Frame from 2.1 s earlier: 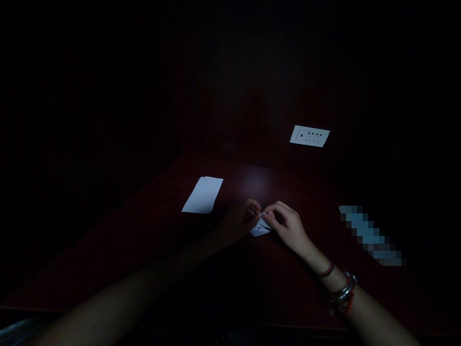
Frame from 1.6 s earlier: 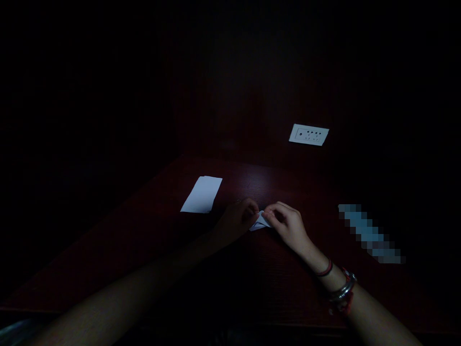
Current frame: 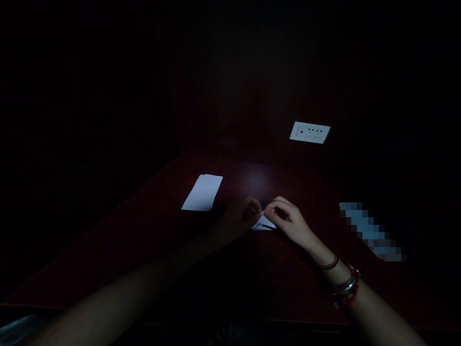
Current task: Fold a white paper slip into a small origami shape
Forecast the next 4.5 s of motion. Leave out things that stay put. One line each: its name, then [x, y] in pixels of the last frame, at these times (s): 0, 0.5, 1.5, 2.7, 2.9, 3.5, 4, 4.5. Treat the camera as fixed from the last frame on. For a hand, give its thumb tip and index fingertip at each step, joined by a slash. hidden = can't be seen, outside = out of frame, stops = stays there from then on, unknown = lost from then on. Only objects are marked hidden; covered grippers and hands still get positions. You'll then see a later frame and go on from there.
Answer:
small folded white paper: [263, 223] [262, 226] [258, 226] [255, 229] [258, 224] [254, 214] [260, 215] [261, 217]
left hand: [261, 214]/[261, 212] [263, 219]/[260, 209] [257, 216]/[256, 215] [256, 212]/[255, 222] [258, 218]/[257, 218] [249, 209]/[252, 209] [258, 218]/[260, 211] [261, 223]/[262, 211]
right hand: [269, 212]/[266, 216] [269, 212]/[266, 215] [265, 215]/[265, 220] [262, 219]/[261, 223] [264, 217]/[263, 220] [270, 207]/[263, 208] [270, 211]/[268, 210] [269, 212]/[267, 205]

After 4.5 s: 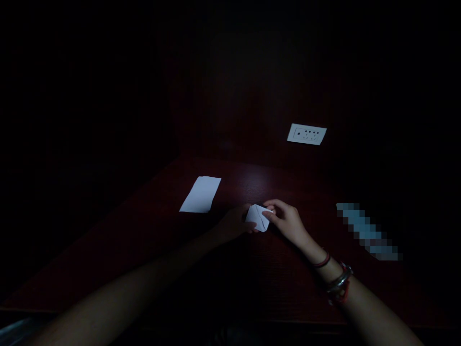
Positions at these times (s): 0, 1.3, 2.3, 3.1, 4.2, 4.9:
left hand: [259, 225]/[259, 212] [255, 222]/[256, 213] [251, 214]/[255, 213] [248, 232]/[253, 229] [248, 230]/[252, 228] [245, 227]/[248, 222]
right hand: [267, 213]/[264, 207] [265, 218]/[262, 216] [265, 216]/[264, 216] [266, 233]/[257, 231] [265, 236]/[256, 230] [265, 227]/[256, 216]

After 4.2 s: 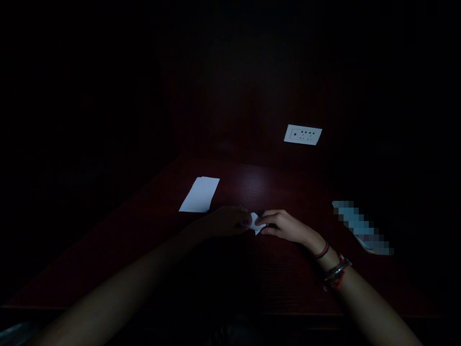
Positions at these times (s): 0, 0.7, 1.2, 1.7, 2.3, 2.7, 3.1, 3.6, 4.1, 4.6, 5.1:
small folded white paper: [256, 224] [252, 220] [252, 214] [257, 215] [257, 229] [253, 225] [253, 227] [253, 224] [259, 219] [260, 218] [253, 212]
left hand: [248, 228]/[252, 226] [245, 226]/[248, 220] [243, 204]/[247, 205] [248, 217]/[253, 210] [251, 220]/[253, 214] [249, 213]/[250, 212] [250, 215]/[252, 214] [250, 213]/[251, 210] [253, 213]/[254, 209] [255, 212]/[257, 209] [247, 212]/[249, 209]
right hand: [264, 233]/[255, 228] [265, 225]/[256, 215] [266, 218]/[258, 206] [265, 214]/[263, 212] [262, 219]/[261, 218] [263, 219]/[257, 214] [260, 223]/[252, 222] [262, 218]/[258, 218] [264, 215]/[260, 207] [264, 212]/[260, 206] [268, 214]/[262, 212]

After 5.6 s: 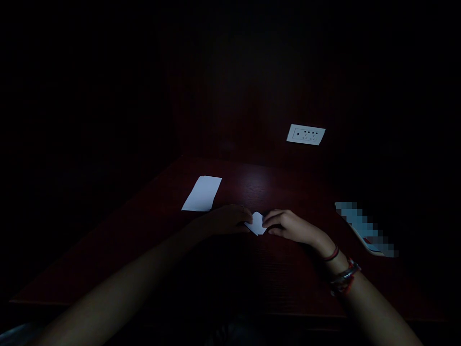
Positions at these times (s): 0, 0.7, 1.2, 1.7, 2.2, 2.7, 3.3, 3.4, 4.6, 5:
small folded white paper: [256, 224] [260, 225] [261, 222] [259, 227] [263, 215] [261, 219] [261, 223] [262, 223] [261, 220] [259, 217]
left hand: [247, 230]/[254, 223] [254, 223]/[256, 224] [252, 219]/[253, 221] [252, 229]/[257, 228] [253, 214]/[258, 206] [252, 214]/[256, 210] [253, 217]/[256, 210] [255, 215]/[258, 210] [252, 216]/[255, 208] [251, 212]/[253, 206]
right hand: [271, 233]/[262, 230] [269, 222]/[264, 224] [269, 221]/[265, 216] [270, 235]/[261, 231] [272, 212]/[268, 216] [269, 222]/[265, 214] [267, 220]/[264, 213] [268, 218]/[264, 212] [269, 217]/[263, 209] [266, 221]/[263, 203]

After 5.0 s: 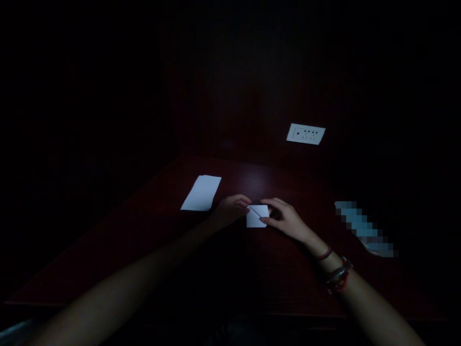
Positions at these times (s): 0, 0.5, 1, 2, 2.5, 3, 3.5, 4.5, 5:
right hand: [264, 220]/[261, 202] [267, 217]/[261, 207] [269, 214]/[262, 207] [269, 215]/[265, 201] [268, 217]/[263, 202] [272, 213]/[261, 209] [270, 214]/[260, 208] [270, 211]/[263, 204] [270, 210]/[264, 206]

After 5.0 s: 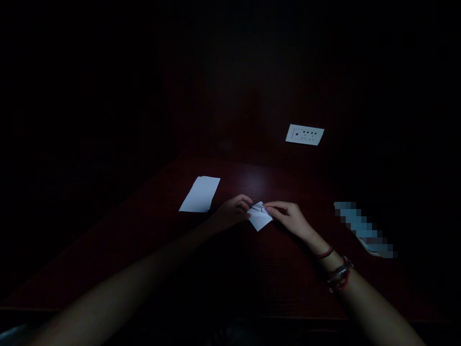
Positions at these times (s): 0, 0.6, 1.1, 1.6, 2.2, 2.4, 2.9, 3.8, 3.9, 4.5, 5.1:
small folded white paper: [259, 216] [258, 215] [255, 228] stops
left hand: [250, 216]/[253, 205] [250, 213]/[253, 206] [250, 223]/[255, 218] [251, 228]/[257, 222] [252, 231]/[258, 226] [252, 230]/[259, 225] [249, 233]/[259, 227] stops
right hand: [270, 210]/[263, 206] [269, 213]/[264, 203] [268, 227]/[260, 223] [260, 214]/[257, 218] [261, 216]/[258, 218] [261, 216]/[259, 217] [269, 227]/[260, 228] [272, 229]/[261, 229] [271, 229]/[261, 229] [268, 228]/[265, 230] [264, 223]/[265, 223]

